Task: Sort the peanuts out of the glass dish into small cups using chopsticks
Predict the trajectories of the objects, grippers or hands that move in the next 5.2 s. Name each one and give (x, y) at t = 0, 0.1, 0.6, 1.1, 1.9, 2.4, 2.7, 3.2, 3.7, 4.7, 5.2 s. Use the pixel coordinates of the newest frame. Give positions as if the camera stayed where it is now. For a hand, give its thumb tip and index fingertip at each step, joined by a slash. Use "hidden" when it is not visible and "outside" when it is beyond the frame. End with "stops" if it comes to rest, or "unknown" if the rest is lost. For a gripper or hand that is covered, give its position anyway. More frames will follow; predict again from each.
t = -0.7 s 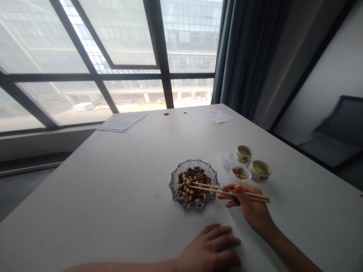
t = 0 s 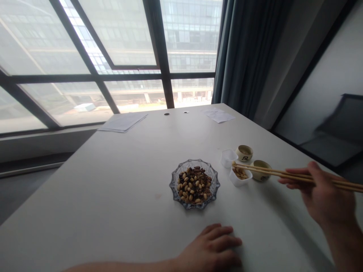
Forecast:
pair of wooden chopsticks: (298, 178) (300, 178) (284, 179) (228, 192) (299, 179) (275, 182) (238, 190) (239, 187) (298, 177) (233, 198) (233, 195)
right hand: (302, 160)/(289, 171) (306, 161)/(294, 171) (292, 165)/(274, 173) (228, 188)/(219, 189) (307, 163)/(294, 171) (279, 171)/(265, 174) (236, 184)/(230, 186) (241, 179)/(233, 182) (303, 163)/(293, 171) (233, 188)/(223, 197) (235, 186)/(227, 191)

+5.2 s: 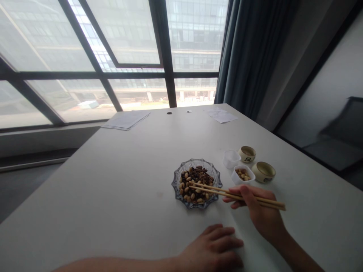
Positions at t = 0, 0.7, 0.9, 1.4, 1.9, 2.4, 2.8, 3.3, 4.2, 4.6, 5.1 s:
pair of wooden chopsticks: (236, 196) (304, 179) (305, 180) (245, 184) (210, 175) (279, 179) (310, 182) (226, 175) (306, 195) (290, 192) (211, 184)
left hand: outside/(239, 262) outside/(239, 263) outside/(238, 263) (237, 271)/(240, 263) outside/(242, 262) outside/(241, 264) outside/(240, 264) outside/(241, 264) outside/(240, 263) outside/(240, 264) (239, 271)/(242, 263)
right hand: (239, 187)/(229, 192) (318, 163)/(305, 175) (317, 164)/(302, 174) (248, 175)/(237, 177) (204, 172)/(203, 180) (269, 165)/(262, 169) (300, 164)/(291, 171) (222, 167)/(218, 171) (306, 180)/(294, 185) (285, 180)/(273, 180) (207, 172)/(204, 180)

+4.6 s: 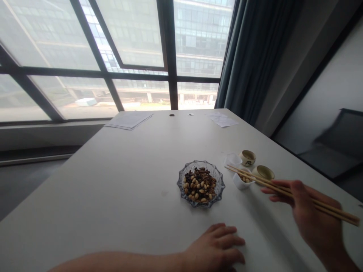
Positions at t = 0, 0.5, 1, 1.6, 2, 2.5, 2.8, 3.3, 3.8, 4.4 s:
pair of wooden chopsticks: (289, 193) (216, 184) (239, 179) (311, 203) (314, 200) (242, 178) (232, 184) (268, 172) (283, 169) (244, 184)
pale peanut: hidden hidden (195, 171) (248, 175) hidden hidden hidden hidden hidden hidden
small dark dried piece: hidden hidden hidden hidden hidden hidden hidden (223, 154) (236, 162) (236, 162)
left hand: outside/(241, 263) (240, 270)/(242, 262) outside/(243, 262) outside/(238, 263) outside/(239, 264) outside/(239, 262) (238, 271)/(241, 262) (237, 271)/(239, 262) stops
right hand: (285, 181)/(273, 182) (214, 172)/(209, 180) (238, 165)/(231, 174) (314, 190)/(295, 195) (315, 185)/(295, 187) (238, 170)/(230, 176) (229, 180)/(223, 187) (271, 162)/(259, 167) (288, 155)/(274, 162) (243, 175)/(234, 183)

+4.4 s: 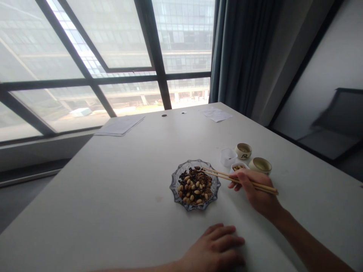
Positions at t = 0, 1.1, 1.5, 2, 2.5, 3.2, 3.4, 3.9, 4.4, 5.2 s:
pair of wooden chopsticks: (239, 181) (237, 185) (237, 187) (243, 184) (272, 168) (240, 188) (237, 189) (245, 188) (273, 167) (248, 186)
right hand: (237, 171)/(229, 180) (235, 177)/(228, 187) (233, 179)/(229, 192) (241, 176)/(232, 184) (269, 155)/(259, 158) (235, 183)/(230, 191) (233, 185)/(229, 193) (242, 184)/(232, 187) (272, 154)/(260, 158) (246, 176)/(237, 187)

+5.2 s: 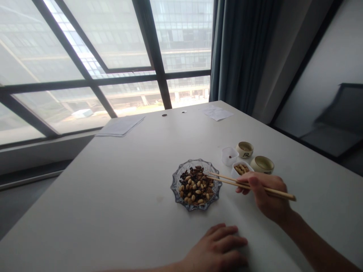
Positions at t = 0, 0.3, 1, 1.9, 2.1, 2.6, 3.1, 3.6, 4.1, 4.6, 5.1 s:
pair of wooden chopsticks: (250, 186) (246, 187) (261, 180) (264, 176) (253, 187) (236, 188) (239, 190) (273, 168) (270, 167) (270, 168) (242, 187)
right hand: (247, 176)/(238, 187) (244, 177)/(236, 188) (263, 171)/(246, 176) (265, 166)/(251, 171) (251, 179)/(239, 186) (236, 189)/(228, 190) (237, 186)/(234, 198) (275, 158)/(260, 163) (271, 156)/(259, 163) (270, 157)/(258, 161) (240, 180)/(236, 192)

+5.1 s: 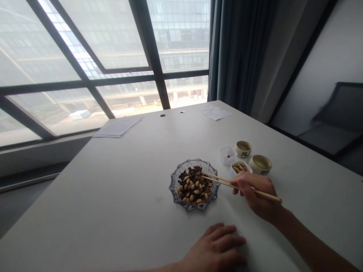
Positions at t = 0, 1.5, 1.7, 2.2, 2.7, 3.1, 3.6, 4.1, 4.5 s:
pair of wooden chopsticks: (240, 187) (265, 166) (259, 170) (235, 185) (228, 186) (227, 185) (249, 174) (266, 167) (241, 182)
small dark dried piece: hidden hidden hidden hidden hidden (197, 172) (208, 153) hidden hidden
right hand: (238, 180)/(235, 192) (266, 155)/(254, 160) (261, 159)/(248, 165) (234, 181)/(227, 187) (226, 184)/(222, 191) (224, 186)/(219, 187) (250, 169)/(238, 170) (263, 157)/(253, 159) (239, 176)/(231, 181)

